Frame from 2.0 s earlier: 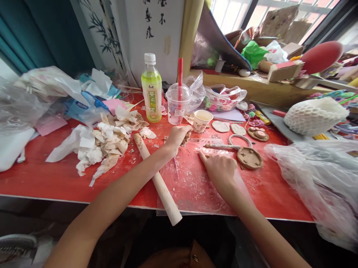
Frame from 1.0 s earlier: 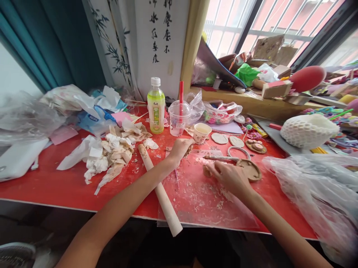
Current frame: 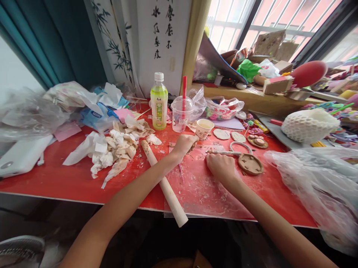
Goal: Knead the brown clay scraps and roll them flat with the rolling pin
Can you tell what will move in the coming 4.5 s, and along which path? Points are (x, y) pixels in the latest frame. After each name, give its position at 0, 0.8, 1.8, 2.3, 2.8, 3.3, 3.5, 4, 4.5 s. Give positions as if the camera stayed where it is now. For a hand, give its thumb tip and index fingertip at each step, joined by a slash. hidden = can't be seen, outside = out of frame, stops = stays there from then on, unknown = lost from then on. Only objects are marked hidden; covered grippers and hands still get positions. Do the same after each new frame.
brown clay lump: (192, 147) (195, 146) (188, 137) (188, 137) (192, 139) (191, 141) (191, 141) (191, 142) (189, 138)
left hand: (198, 138)/(194, 145) (200, 140)/(195, 147) (190, 127)/(196, 134) (188, 125)/(189, 131) (194, 129)/(196, 132) (194, 131)/(196, 133) (194, 132)/(195, 135) (196, 133)/(197, 136) (192, 124)/(192, 135)
right hand: (213, 158)/(212, 163) (213, 152)/(216, 161) (188, 146)/(182, 139) (212, 168)/(224, 166) (216, 165)/(216, 169) (221, 148)/(220, 150) (211, 153)/(221, 155) (214, 160)/(219, 170) (189, 146)/(191, 134)

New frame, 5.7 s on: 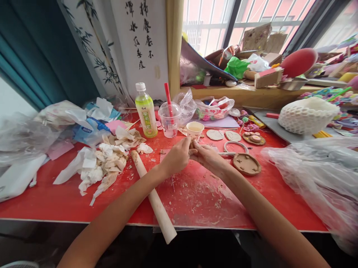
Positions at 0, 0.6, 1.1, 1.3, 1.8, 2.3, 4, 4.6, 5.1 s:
brown clay lump: hidden hidden hidden hidden (209, 151) (196, 147) hidden (211, 151) hidden
left hand: (193, 152)/(198, 143) (204, 154)/(200, 132) (197, 154)/(188, 161) (183, 134)/(175, 151) (195, 140)/(194, 133) (200, 147)/(197, 133) (193, 148)/(187, 153) (199, 144)/(194, 129) (196, 143)/(191, 143)
right hand: (194, 140)/(188, 150) (195, 139)/(189, 150) (189, 157)/(186, 167) (193, 142)/(167, 162) (208, 136)/(205, 140) (214, 128)/(196, 137) unknown

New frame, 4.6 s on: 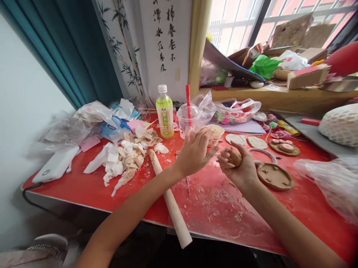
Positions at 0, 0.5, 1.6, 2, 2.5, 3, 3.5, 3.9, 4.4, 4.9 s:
brown clay lump: (234, 157) hidden (219, 150) (225, 155) (232, 162) (221, 162) (211, 163) (232, 164) (228, 163) (225, 161)
left hand: (221, 149)/(216, 132) (218, 147)/(212, 147) (216, 142)/(217, 134) (202, 132)/(198, 155) (206, 130)/(209, 125) (216, 146)/(207, 151) (210, 133)/(216, 136) (207, 135)/(211, 138) (209, 139)/(203, 158) (214, 137)/(220, 138)
right hand: (230, 145)/(232, 151) (232, 139)/(202, 152) (242, 131)/(223, 143) (224, 139)/(197, 148) (228, 141)/(229, 153) (231, 140)/(199, 151) (223, 140)/(202, 149) (221, 142)/(229, 160) (218, 145)/(193, 160) (228, 142)/(224, 153)

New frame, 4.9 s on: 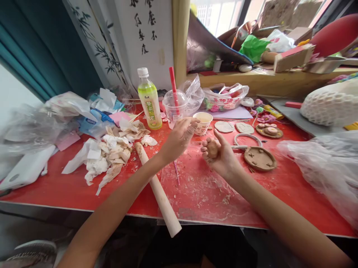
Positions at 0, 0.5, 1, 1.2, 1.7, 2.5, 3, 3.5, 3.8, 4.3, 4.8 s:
brown clay lump: (213, 149) (205, 144) (197, 140) (213, 144) (217, 143) (222, 141) (224, 142) (197, 139) (206, 143) (218, 148) hidden
left hand: (199, 124)/(206, 125) (206, 143)/(202, 145) (192, 121)/(202, 127) (191, 119)/(206, 116) (212, 143)/(208, 142) (180, 137)/(173, 143) (172, 150)/(168, 153) (195, 137)/(194, 130) (185, 124)/(176, 143) (197, 124)/(204, 123) (206, 148)/(195, 151)
right hand: (215, 129)/(211, 140) (219, 125)/(198, 139) (218, 125)/(193, 133) (216, 126)/(209, 136) (220, 124)/(201, 146) (219, 127)/(220, 135) (219, 131)/(223, 137) (219, 123)/(200, 136) (210, 129)/(180, 148) (215, 130)/(217, 142) (215, 126)/(188, 153)

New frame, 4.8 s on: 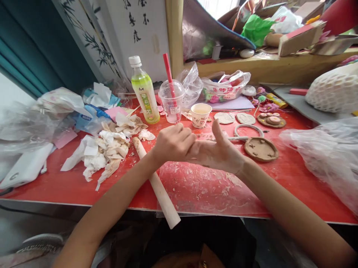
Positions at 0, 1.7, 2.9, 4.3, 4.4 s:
slim gray clay knife: (234, 138) (221, 140) (193, 127) (222, 130) (225, 132)
left hand: (202, 140)/(192, 143) (177, 109)/(172, 135) (179, 119)/(186, 121) (191, 124)/(187, 121) (191, 124)/(188, 125)
right hand: (212, 116)/(184, 145) (224, 140)/(230, 141) (203, 133)/(194, 125) (227, 128)/(228, 132) (228, 129)/(229, 130)

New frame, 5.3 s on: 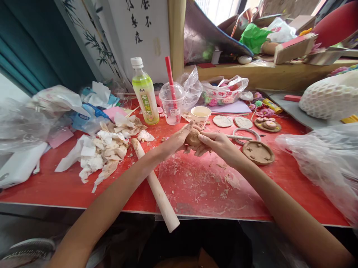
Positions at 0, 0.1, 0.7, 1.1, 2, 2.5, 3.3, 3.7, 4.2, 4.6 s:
brown clay lump: (194, 138) (193, 138) (195, 138) (192, 136) (201, 160) stops
wooden rolling pin: (155, 184) (155, 184) (155, 184) (155, 184) (155, 184) (155, 185) (197, 144) (196, 154) (193, 139) (195, 154)
left hand: (196, 120)/(203, 138) (196, 121)/(202, 138) (197, 126)/(205, 127) (199, 141)/(191, 134) (148, 169)/(157, 167) (142, 173)/(156, 172) (185, 137)/(175, 139) (179, 162)/(180, 142) (179, 138)/(181, 126) (178, 156)/(180, 144)
right hand: (198, 136)/(190, 143) (198, 136)/(191, 142) (200, 131)/(191, 138) (207, 125)/(186, 140) (196, 138)/(190, 121) (188, 160)/(191, 133) (208, 151)/(203, 144) (206, 183)/(203, 148) (202, 142)/(201, 126) (212, 166)/(203, 146)

